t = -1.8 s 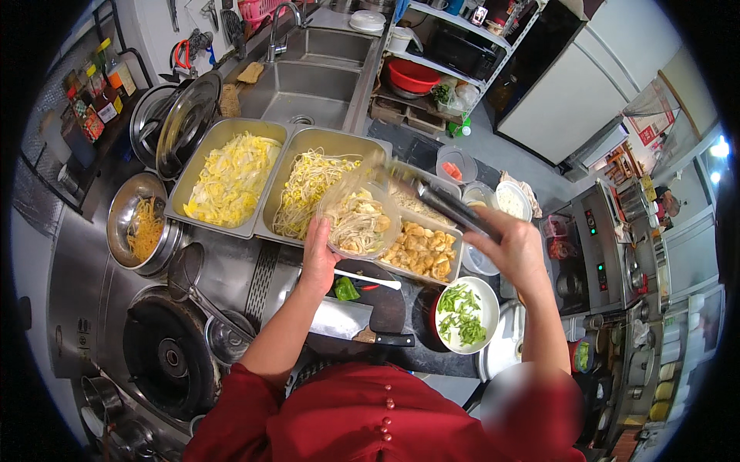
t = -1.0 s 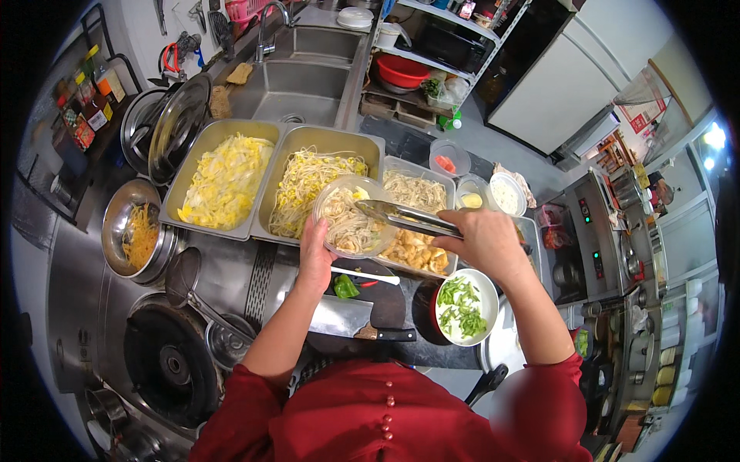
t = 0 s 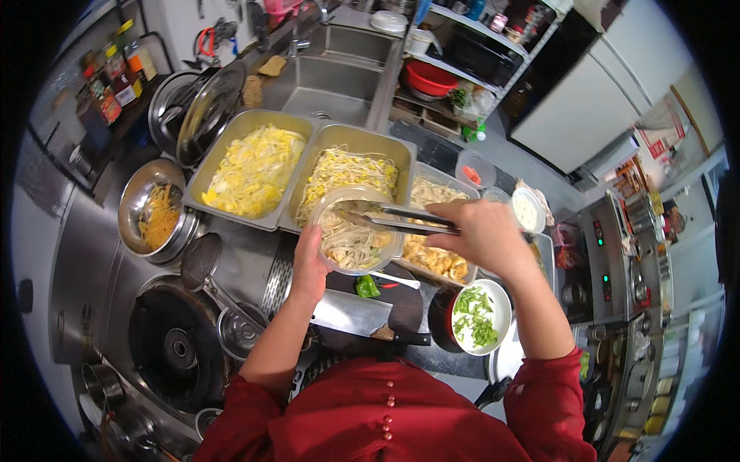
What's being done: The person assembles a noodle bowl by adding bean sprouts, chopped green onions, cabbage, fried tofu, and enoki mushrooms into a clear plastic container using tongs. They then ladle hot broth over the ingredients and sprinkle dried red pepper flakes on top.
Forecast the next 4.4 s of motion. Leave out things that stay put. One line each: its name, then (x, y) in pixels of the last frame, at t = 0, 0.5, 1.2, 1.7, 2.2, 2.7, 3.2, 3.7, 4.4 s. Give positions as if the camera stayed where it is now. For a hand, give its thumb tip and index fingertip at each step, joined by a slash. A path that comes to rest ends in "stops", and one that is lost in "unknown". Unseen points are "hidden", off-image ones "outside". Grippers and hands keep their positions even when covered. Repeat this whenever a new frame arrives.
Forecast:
clear plastic bowl of food: (356, 231) (286, 217) (285, 213) (293, 219) (337, 227) (347, 229) (351, 225) (351, 227) (274, 234)
metal tongs with black grips: (399, 218) (350, 196) (412, 159) (468, 203) (483, 201) (466, 214) (501, 189) (421, 212) (374, 192)
left hand: (315, 225)/(325, 209) (258, 237)/(253, 217) (245, 224)/(254, 206) (250, 224)/(267, 209) (297, 228)/(311, 214) (309, 231)/(318, 215) (314, 229)/(323, 216) (305, 229)/(318, 213) (228, 240)/(249, 219)
right hand: (433, 243)/(439, 209) (389, 220)/(392, 181) (446, 191)/(456, 160) (475, 221)/(487, 210) (495, 224)/(501, 211) (473, 231)/(483, 222) (523, 225)/(530, 206) (456, 244)/(464, 211) (356, 231)/(384, 197)

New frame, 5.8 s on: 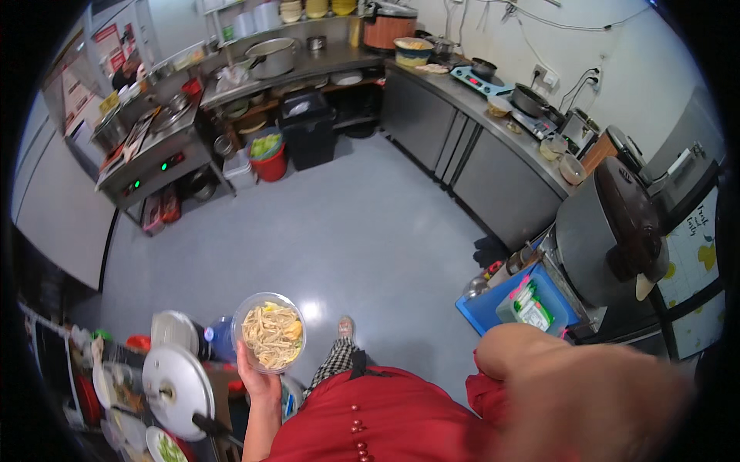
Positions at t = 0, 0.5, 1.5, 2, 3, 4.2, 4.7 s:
clear plastic bowl of food: (269, 333) (366, 179) (463, 98) (476, 86) (479, 91) hidden (492, 85)
left hand: (237, 342)/(252, 326) (340, 165)/(354, 168) (451, 87)/(460, 94) (466, 74)/(473, 82) (468, 80)/(473, 87) unknown
right hand: outside (564, 182)/(536, 176) (512, 98)/(512, 94) (536, 111)/(537, 108) (546, 111)/(548, 110) (539, 103)/(534, 106) (544, 107)/(539, 108)

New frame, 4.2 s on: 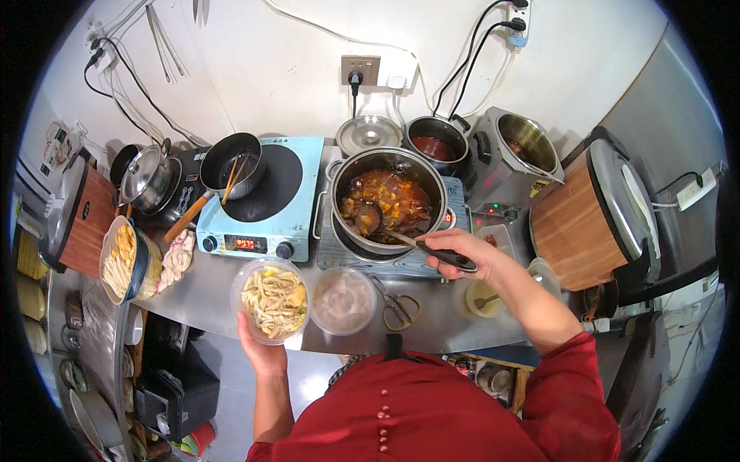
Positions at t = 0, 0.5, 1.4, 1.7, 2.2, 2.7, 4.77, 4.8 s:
clear plastic bowl of food: hidden (288, 272) (307, 248) (299, 254) (296, 256) (296, 257) (308, 251) (308, 251)
metal ladle with black handle: (407, 239) (417, 241) (406, 239) (358, 274) (343, 270) (427, 201) (419, 240) (417, 242)
right hand: (428, 240)/(415, 241) (444, 241)/(429, 243) (462, 254)/(436, 246) (399, 299)/(381, 282) (394, 321)/(376, 280) (449, 241)/(447, 215) (463, 251)/(443, 248) (463, 253)/(442, 249)

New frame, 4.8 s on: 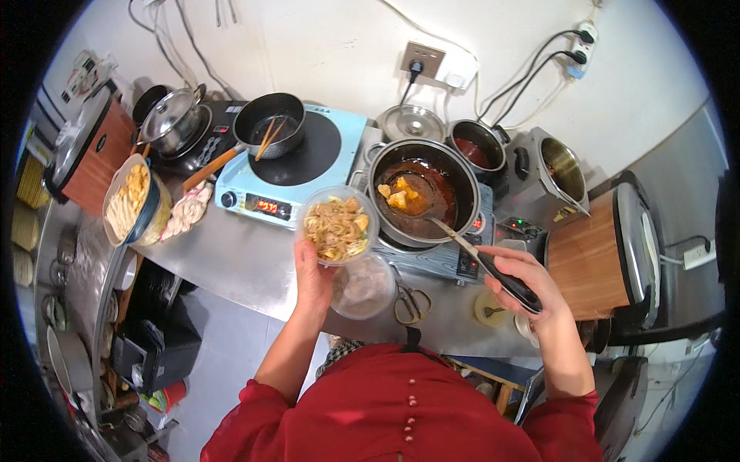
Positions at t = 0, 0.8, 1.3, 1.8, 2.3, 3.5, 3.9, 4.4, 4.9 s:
clear plastic bowl of food: (338, 226) (330, 231) (334, 230) (329, 228) (322, 228) (315, 228) (319, 226) (327, 225) (339, 223)
metal ladle with black handle: (459, 239) (392, 242) (379, 260) (389, 265) (463, 208) (445, 234) (453, 231) (466, 227) (465, 231)
left hand: (299, 242)/(314, 223) (292, 247)/(304, 229) (292, 240)/(308, 221) (286, 242)/(307, 219) (282, 243)/(297, 225) (273, 247)/(293, 227) (275, 246)/(295, 224) (284, 244)/(304, 220) (298, 237)/(314, 218)
right hand: (501, 258)/(478, 251) (424, 299)/(416, 255) (420, 317)/(410, 273) (435, 319)/(426, 277) (475, 247)/(476, 224) (475, 238)/(457, 237) (480, 247)/(463, 239) (492, 249)/(478, 238) (501, 259)/(484, 247)

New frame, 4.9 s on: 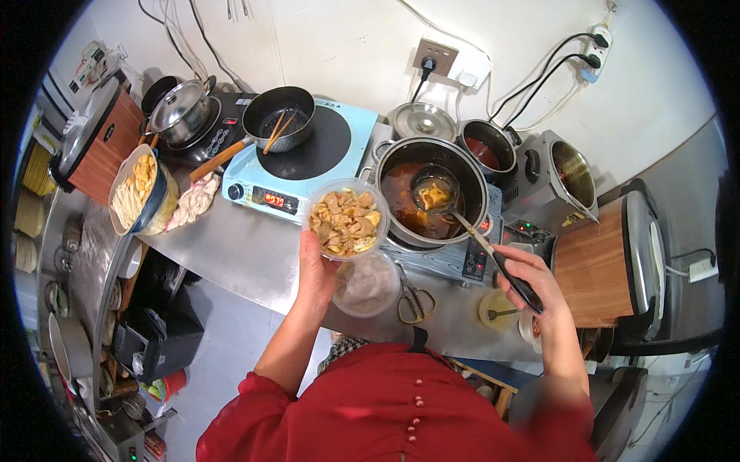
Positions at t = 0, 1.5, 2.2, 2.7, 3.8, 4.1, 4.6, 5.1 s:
clear plastic bowl of food: (346, 219) (332, 226) (318, 231) (320, 228) (340, 233) stops
metal ladle with black handle: (473, 232) (465, 214) (446, 231) (450, 231) (469, 231) (443, 235) (420, 248) (451, 222)
left hand: (305, 232)/(321, 214) (284, 243)/(309, 216) (271, 251)/(295, 228) (271, 247)/(297, 223) (292, 249)/(316, 230) (299, 250)/(317, 227) (290, 251)/(314, 226) (293, 250)/(314, 227)
right hand: (508, 263)/(491, 249) (484, 261)/(483, 230) (466, 245)/(458, 238) (471, 242)/(458, 236) (495, 257)/(482, 243) (490, 283)/(472, 259) (450, 321)/(448, 276) (471, 287)/(472, 247)

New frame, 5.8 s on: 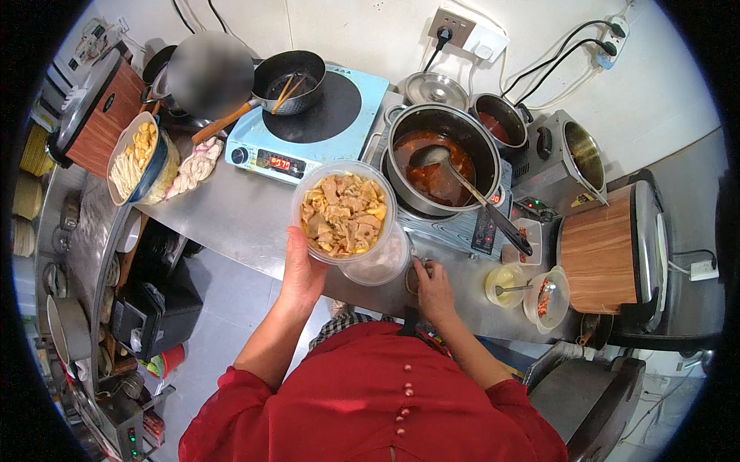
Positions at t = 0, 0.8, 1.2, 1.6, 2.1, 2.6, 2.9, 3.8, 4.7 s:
clear plastic bowl of food: (343, 213) (362, 236) (359, 232) (362, 229) (366, 226) (369, 227) (370, 232) (376, 237) (368, 228)
kitchen scissors: (416, 266) (454, 237) (446, 221) (436, 207) (441, 216) (415, 240) (423, 225) (407, 246) (425, 269)
left hand: (285, 227)/(317, 203) (305, 241)/(333, 214) (302, 239)/(331, 212) unknown
right hand: (421, 281)/(418, 260) (481, 256)/(478, 236) (483, 244)/(470, 217) (466, 235)/(462, 205) (470, 240)/(471, 221) (447, 269)/(442, 240) (453, 257)/(452, 222) (441, 267)/(434, 243) (455, 291)/(451, 264)

